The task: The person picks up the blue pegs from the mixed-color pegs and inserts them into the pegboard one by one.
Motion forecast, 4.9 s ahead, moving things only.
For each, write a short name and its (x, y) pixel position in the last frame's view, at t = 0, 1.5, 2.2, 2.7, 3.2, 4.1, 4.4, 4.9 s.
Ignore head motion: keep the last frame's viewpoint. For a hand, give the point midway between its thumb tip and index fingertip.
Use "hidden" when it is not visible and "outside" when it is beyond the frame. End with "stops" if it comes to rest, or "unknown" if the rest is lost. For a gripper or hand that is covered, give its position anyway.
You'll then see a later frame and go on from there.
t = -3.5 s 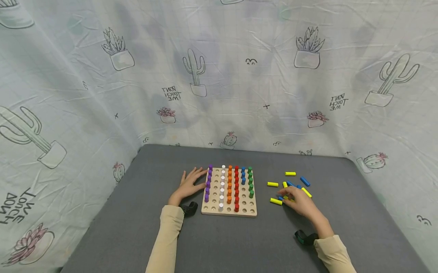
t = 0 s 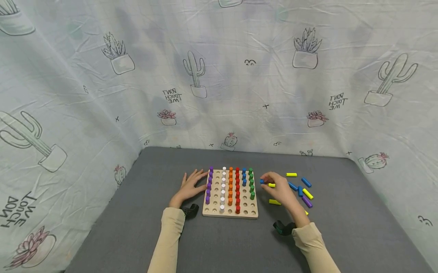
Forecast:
blue cylindrical peg: (262, 181) (251, 181) (247, 182) (246, 184) (244, 187) stops
right hand: (259, 184) (248, 183) (244, 185) (243, 186) (242, 189) (243, 189) (244, 188) (250, 185)

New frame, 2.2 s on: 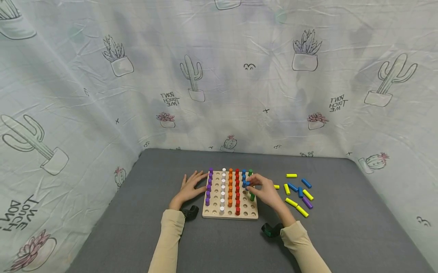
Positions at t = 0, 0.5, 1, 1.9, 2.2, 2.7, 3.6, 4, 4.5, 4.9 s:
right hand: (245, 186) (243, 188) (243, 190) (243, 191) (245, 189) (250, 186) (265, 186) (275, 185) (285, 185) (289, 187)

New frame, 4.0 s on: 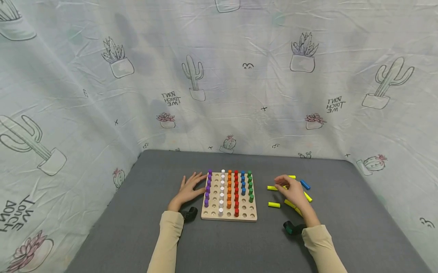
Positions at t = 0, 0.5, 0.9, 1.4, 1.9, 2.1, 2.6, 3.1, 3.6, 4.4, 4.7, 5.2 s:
blue cylindrical peg: hidden hidden hidden (289, 187) (289, 187) (289, 186) (287, 182) (285, 180) (280, 180) (271, 182) (267, 182) (261, 183)
right hand: (274, 185) (284, 185) (288, 186) (288, 188) (288, 188) (287, 187) (287, 184) (284, 182) (279, 182) (269, 184) (265, 185) (259, 185)

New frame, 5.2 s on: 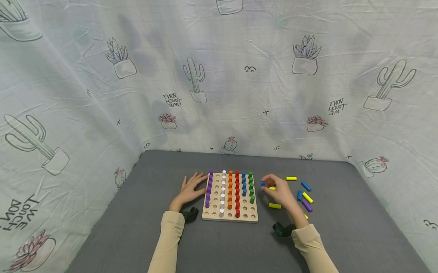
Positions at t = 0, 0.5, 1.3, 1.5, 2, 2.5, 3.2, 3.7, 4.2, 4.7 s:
blue cylindrical peg: (263, 184) (259, 184) (252, 187) (250, 189) (248, 192) (245, 196) (244, 198) stops
right hand: (260, 186) (256, 185) (249, 190) (247, 192) (244, 196) (242, 198) (241, 199) (243, 198) (250, 194) (261, 190)

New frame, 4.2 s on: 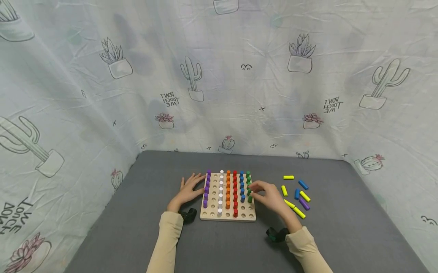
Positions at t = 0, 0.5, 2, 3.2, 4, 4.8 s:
right hand: (248, 193) (258, 188) (290, 188) (294, 193) stops

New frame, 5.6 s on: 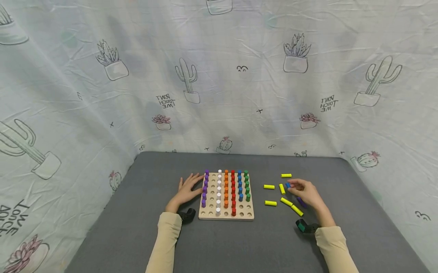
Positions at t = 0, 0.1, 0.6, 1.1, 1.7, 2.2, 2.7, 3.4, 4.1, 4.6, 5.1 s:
blue cylindrical peg: (288, 186) (287, 186) (282, 187) (273, 188) (264, 193) (257, 196) (250, 198) (243, 201) (241, 204) stops
right hand: (287, 187) (286, 187) (280, 189) (271, 190) (261, 196) (254, 199) (247, 201) (240, 203) (239, 205) (245, 201) (255, 198)

